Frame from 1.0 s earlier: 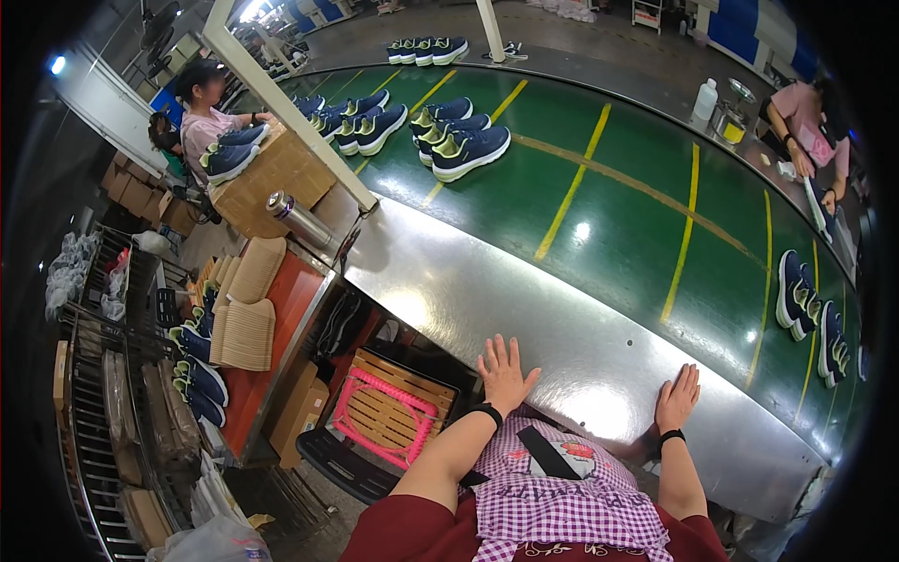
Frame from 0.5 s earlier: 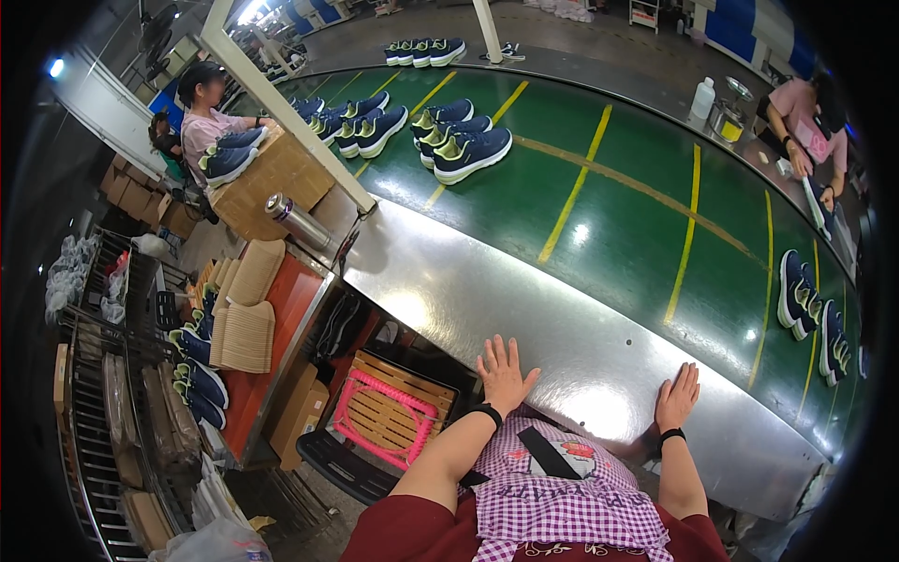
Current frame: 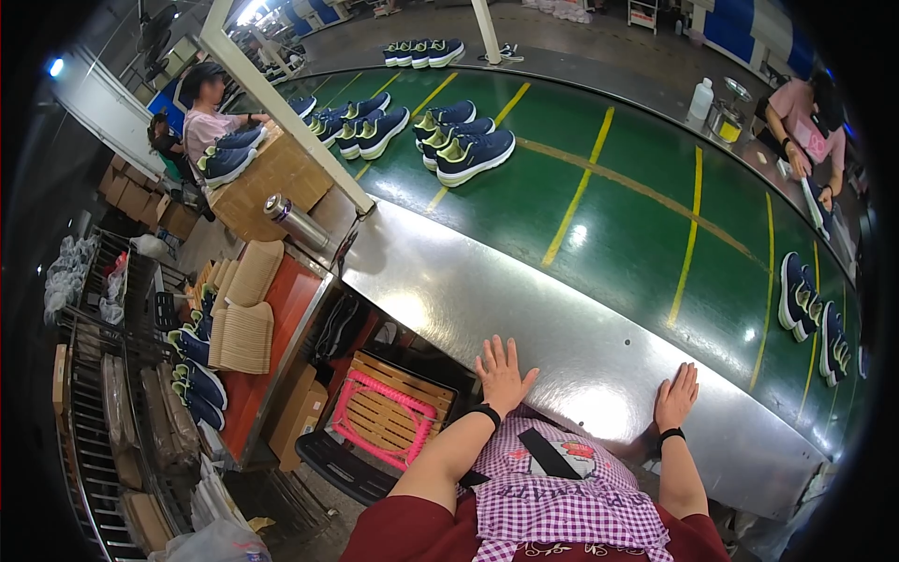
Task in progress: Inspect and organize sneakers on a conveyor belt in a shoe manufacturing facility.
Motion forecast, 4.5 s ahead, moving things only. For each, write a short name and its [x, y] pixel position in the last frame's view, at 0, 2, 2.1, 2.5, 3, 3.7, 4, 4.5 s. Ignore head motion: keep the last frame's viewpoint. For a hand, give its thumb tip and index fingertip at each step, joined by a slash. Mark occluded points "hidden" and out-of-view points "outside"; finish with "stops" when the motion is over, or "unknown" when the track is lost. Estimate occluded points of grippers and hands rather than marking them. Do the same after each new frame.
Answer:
navy sneaker with lime lining: [476, 156] [476, 156] [476, 156] [476, 156] [476, 156] [476, 156] [492, 155] [493, 167]

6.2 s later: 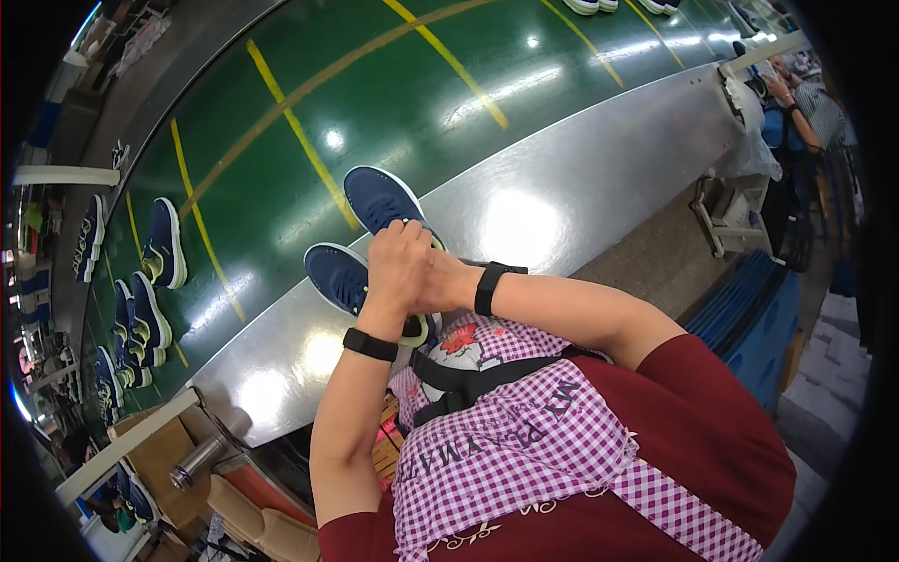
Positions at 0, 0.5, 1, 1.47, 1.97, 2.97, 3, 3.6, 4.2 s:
navy sneaker with lime lining: [350, 285] [350, 285] [342, 316] [354, 300] [358, 307] [342, 309] [343, 309] [340, 309] [335, 315]
left hand: [428, 250]/[420, 248] [343, 323]/[328, 314] [389, 319]/[358, 306] [342, 287]/[336, 270] [359, 272]/[362, 260] [372, 317]/[335, 291] [373, 317]/[334, 291] [375, 314]/[326, 295] [362, 321]/[319, 304]
right hand: [394, 310]/[401, 285] [405, 300]/[421, 263] [423, 346]/[413, 322] [417, 344]/[416, 322] [415, 347]/[419, 323] [364, 286]/[363, 282] [364, 286]/[364, 282] [365, 279]/[361, 273] [378, 285]/[357, 273]

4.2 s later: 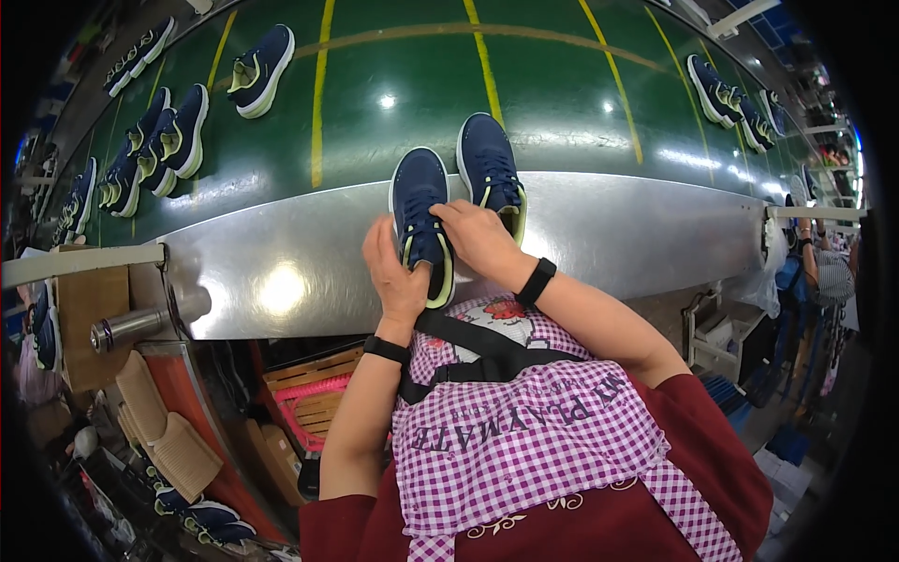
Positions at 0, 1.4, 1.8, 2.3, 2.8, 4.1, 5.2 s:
navy sneaker with lime lining: [421, 225] [417, 225] [418, 225] [420, 225] [418, 228] [418, 228] [400, 202]
left hand: [411, 255]/[384, 215] [408, 263]/[407, 221] [411, 265]/[407, 224] [412, 265]/[406, 224] [416, 266]/[398, 224] [419, 263]/[389, 223] [429, 241]/[434, 237]
right hand: [451, 228]/[438, 206] [430, 217]/[432, 212] [444, 260]/[443, 225] [445, 216]/[445, 216] [438, 218]/[441, 215] [469, 249]/[461, 225] [413, 273]/[413, 271]

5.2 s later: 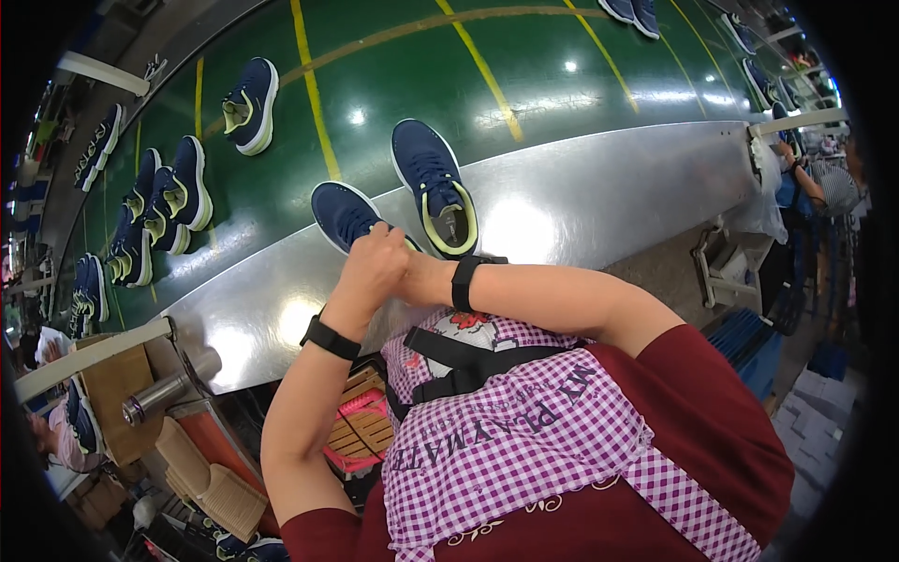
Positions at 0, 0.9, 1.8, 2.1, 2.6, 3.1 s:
navy sneaker with lime lining: [358, 228] [375, 205] [366, 205] stops
left hand: [393, 258]/[396, 253] [387, 246]/[389, 227] [434, 210]/[443, 199] [426, 213]/[427, 194] [428, 213]/[423, 180] [441, 221]/[442, 218]
right hand: [394, 288]/[394, 285] [401, 284]/[402, 280] [428, 254]/[429, 247] stops

